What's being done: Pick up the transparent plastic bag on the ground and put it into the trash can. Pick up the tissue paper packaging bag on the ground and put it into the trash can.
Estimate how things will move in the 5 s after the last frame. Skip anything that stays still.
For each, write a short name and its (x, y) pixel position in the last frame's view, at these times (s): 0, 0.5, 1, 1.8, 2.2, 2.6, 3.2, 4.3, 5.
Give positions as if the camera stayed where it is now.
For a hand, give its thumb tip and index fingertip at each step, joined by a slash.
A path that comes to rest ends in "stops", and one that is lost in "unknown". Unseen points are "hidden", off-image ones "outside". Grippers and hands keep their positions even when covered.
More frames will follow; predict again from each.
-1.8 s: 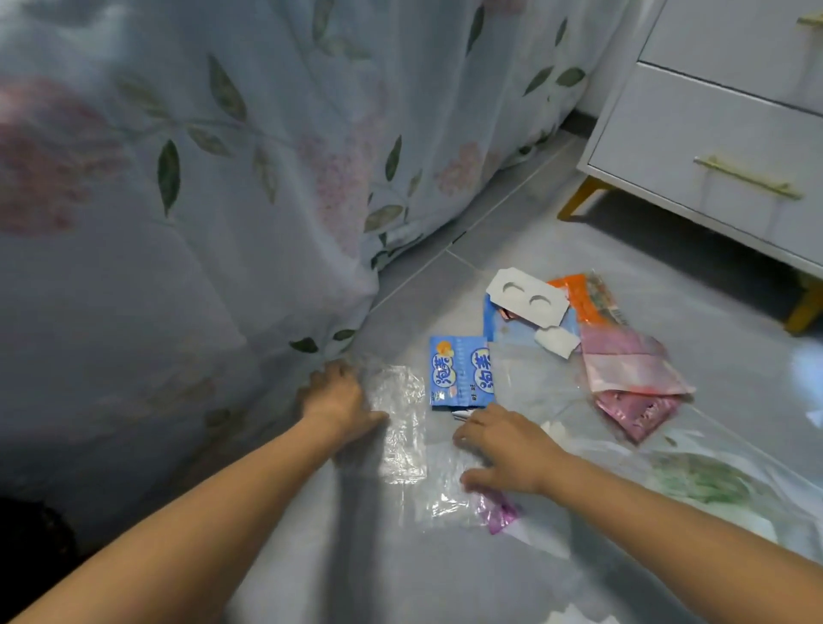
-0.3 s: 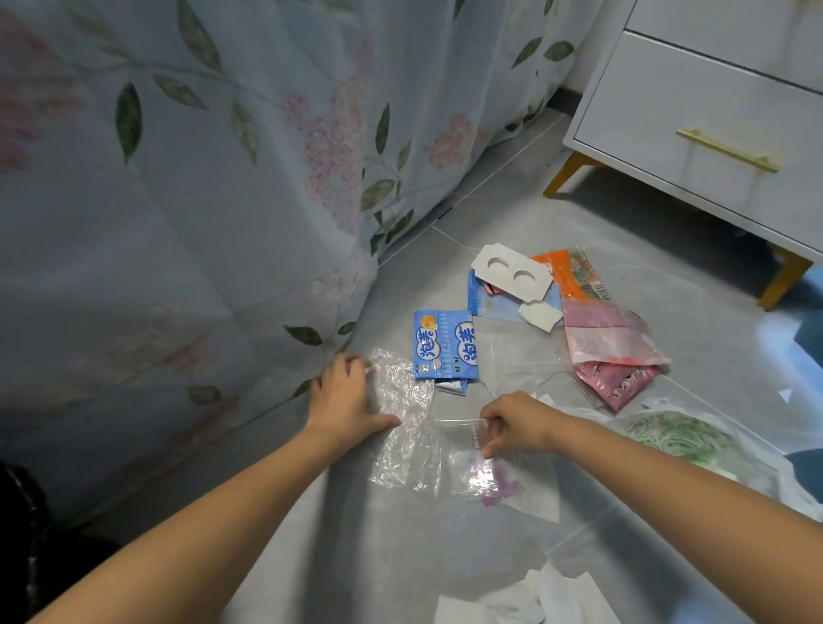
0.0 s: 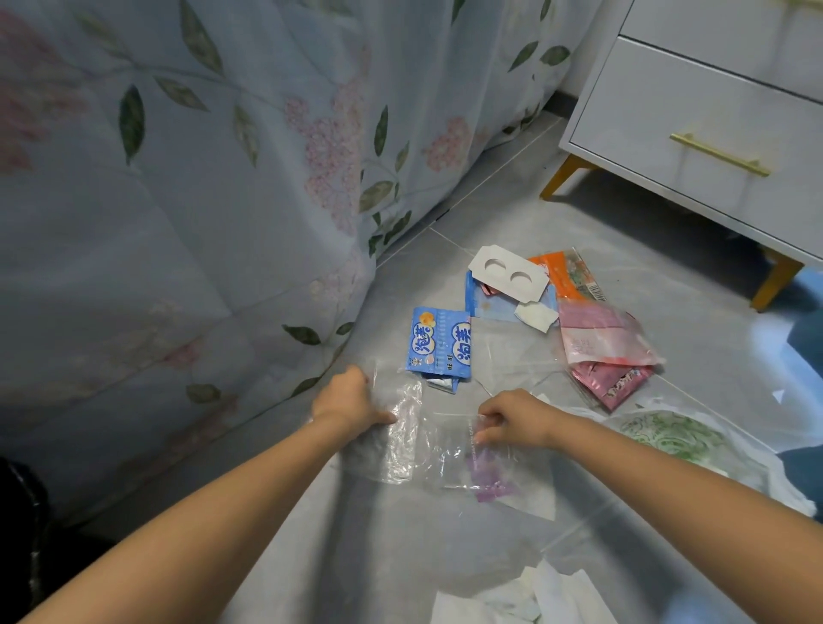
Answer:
crinkled clear plastic bag: (390, 428) (326, 401) hidden outside outside hidden hidden hidden hidden
flat clear plastic bag: (465, 453) (444, 427) (72, 401) outside outside outside stops
left hand: (398, 417)/(364, 392) (343, 386)/(322, 392) outside outside unknown
right hand: (473, 438)/(502, 426) (437, 401)/(467, 402) (74, 334)/(165, 323) outside outside outside (483, 294)/(478, 302) (580, 398)/(566, 384) (600, 380)/(594, 370)

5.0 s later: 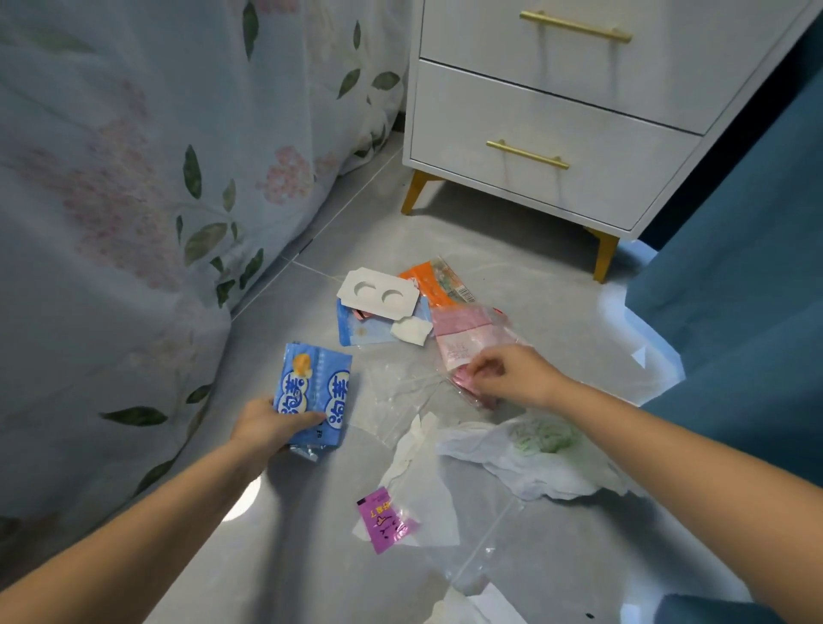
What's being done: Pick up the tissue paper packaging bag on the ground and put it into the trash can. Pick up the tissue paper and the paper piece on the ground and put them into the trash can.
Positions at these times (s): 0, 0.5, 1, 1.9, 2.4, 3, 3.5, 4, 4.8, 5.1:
pink packaging bags: (473, 342) (481, 353) (469, 366) hidden hidden hidden hidden hidden hidden hidden
white tissue with paper piece: (476, 607) (476, 607) (476, 607) (476, 607) (476, 607) (476, 607) (476, 607) (476, 607) (476, 607) outside
left hand: (327, 422)/(310, 414) (338, 430)/(325, 422) (337, 429)/(325, 422) unknown
right hand: (470, 383)/(465, 374) (473, 345)/(508, 325) (465, 362)/(481, 345) outside unknown

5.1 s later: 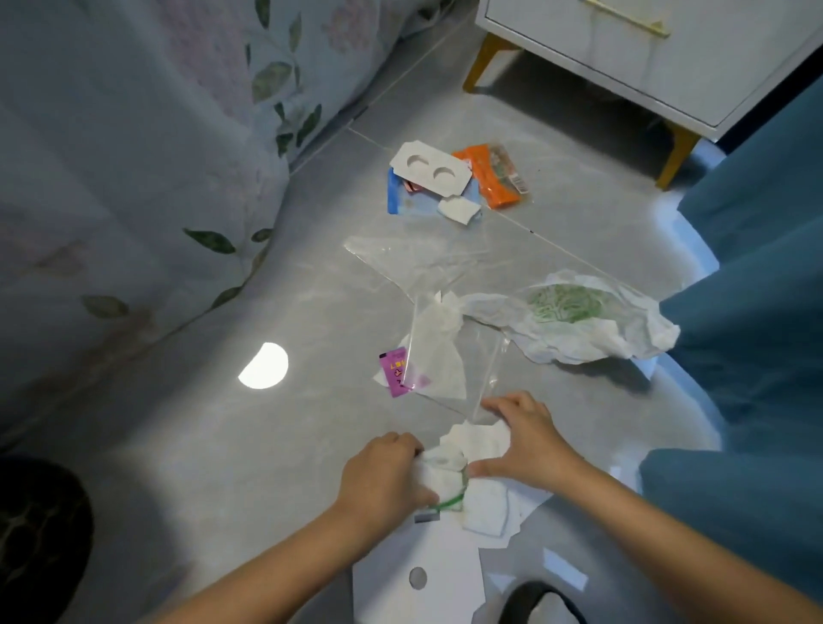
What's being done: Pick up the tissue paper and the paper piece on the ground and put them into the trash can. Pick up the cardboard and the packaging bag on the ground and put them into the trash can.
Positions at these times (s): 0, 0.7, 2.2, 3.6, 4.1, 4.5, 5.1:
crumpled white tissue with green strip: (437, 476) (397, 484) hidden hidden hidden hidden hidden
white tissue with paper piece: (499, 489) (495, 498) hidden outside stops
white cardboard with one hole: (418, 576) (418, 576) (418, 576) (418, 576) (418, 576) (360, 556) (368, 544)
left hand: (440, 491)/(423, 447) (414, 473)/(400, 473) outside unknown
right hand: (463, 468)/(479, 400) (464, 486)/(486, 463) unknown

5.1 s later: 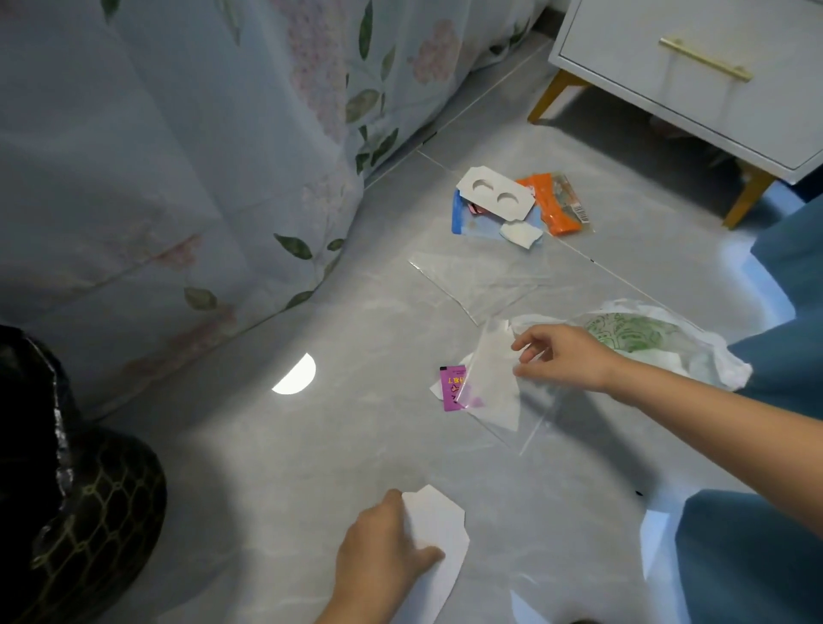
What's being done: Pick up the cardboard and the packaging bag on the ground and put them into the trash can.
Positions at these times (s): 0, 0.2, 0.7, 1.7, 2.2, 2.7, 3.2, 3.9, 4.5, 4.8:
white cardboard with one hole: (427, 553) (404, 524) (366, 461) (344, 448) outside outside outside hidden hidden hidden
clear zip bag with purple sachet and tissue: (489, 382) (489, 382) (486, 391) (448, 395) (422, 374) (323, 355) hidden outside hidden hidden
left hand: (441, 539)/(409, 508) (422, 500)/(399, 499) (376, 432)/(364, 436) (350, 416)/(341, 418) outside outside unknown
right hand: (514, 371)/(512, 352) (506, 369)/(504, 340) (491, 401)/(444, 351) (420, 370)/(443, 372) (405, 337)/(413, 345) (325, 322)/(338, 326) outside outside (503, 178)/(517, 186) (531, 198)/(548, 189)

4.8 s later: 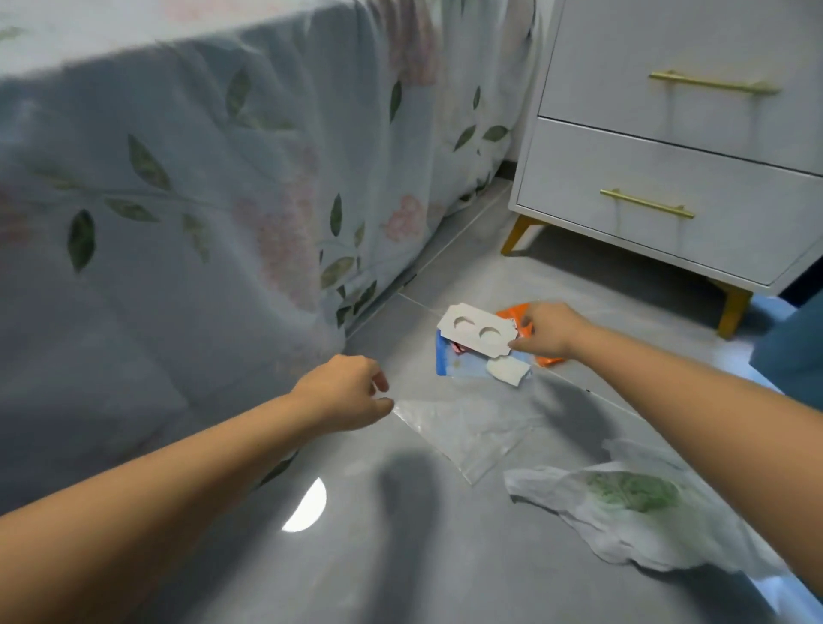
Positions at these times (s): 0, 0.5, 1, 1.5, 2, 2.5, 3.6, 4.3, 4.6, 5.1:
white cardboard with two holes: (477, 329) (473, 328) (468, 342) (464, 368) (504, 376) (610, 420) (515, 446) hidden hidden hidden
translucent blue bag with white scrap: (477, 362) (477, 362) (477, 362) (477, 362) (460, 463) (481, 469) (357, 493) hidden outside outside
triangular clear plastic bag: (465, 435) (465, 435) (465, 435) (451, 469) (468, 549) (474, 598) stops
left hand: (393, 398)/(386, 385) (396, 433)/(393, 431) (391, 421)/(389, 421) (391, 427)/(387, 425) (410, 451)/(398, 448) (513, 479)/(446, 429) (394, 462)/(363, 456) unknown
right hand: (506, 343)/(523, 330) (472, 342)/(477, 292) (464, 369)/(464, 327) (456, 394)/(462, 366) (491, 393)/(490, 380) (590, 434)/(585, 415) (497, 465)/(497, 441) outside outside outside

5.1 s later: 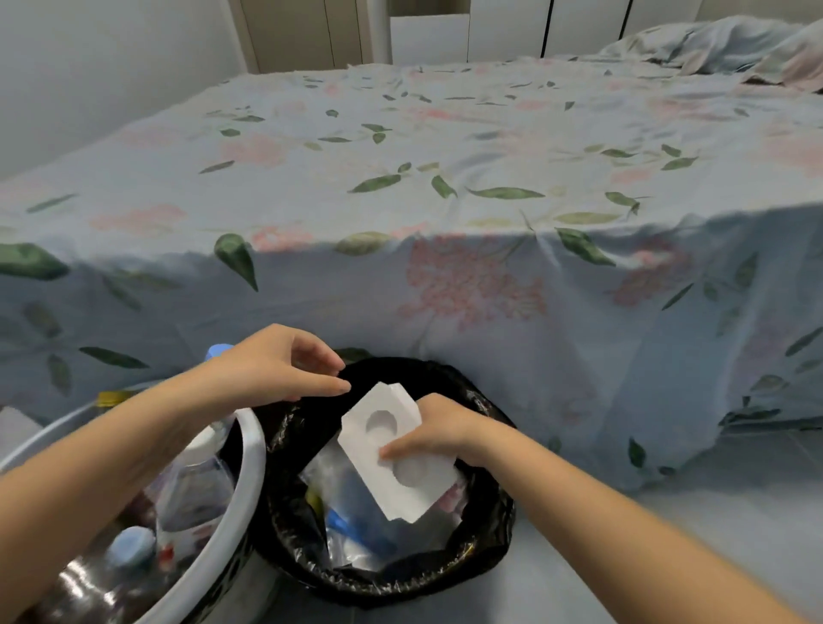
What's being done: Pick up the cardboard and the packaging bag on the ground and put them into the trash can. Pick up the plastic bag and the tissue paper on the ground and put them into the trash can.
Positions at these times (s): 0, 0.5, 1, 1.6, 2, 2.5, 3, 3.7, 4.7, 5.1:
white cardboard with two holes: (397, 450) (396, 520) (396, 520) (396, 520) (396, 520) (396, 520) (396, 520) (396, 520) (396, 520) hidden
triangular clear plastic bag: outside outside outside outside outside outside outside (349, 479) (346, 499) hidden
white plastic bag with green print: outside outside outside outside outside outside outside (731, 575) (386, 450) (381, 480)
left hand: (349, 386)/(346, 372) (581, 450)/(560, 421) outside outside outside outside outside/(754, 589) (377, 456)/(375, 429) (325, 383)/(323, 374) (467, 356)/(456, 350)
right hand: (374, 457)/(390, 441) (630, 391)/(631, 395) outside outside outside outside outside (694, 567)/(699, 519) (365, 433)/(370, 414) (388, 429)/(392, 390)

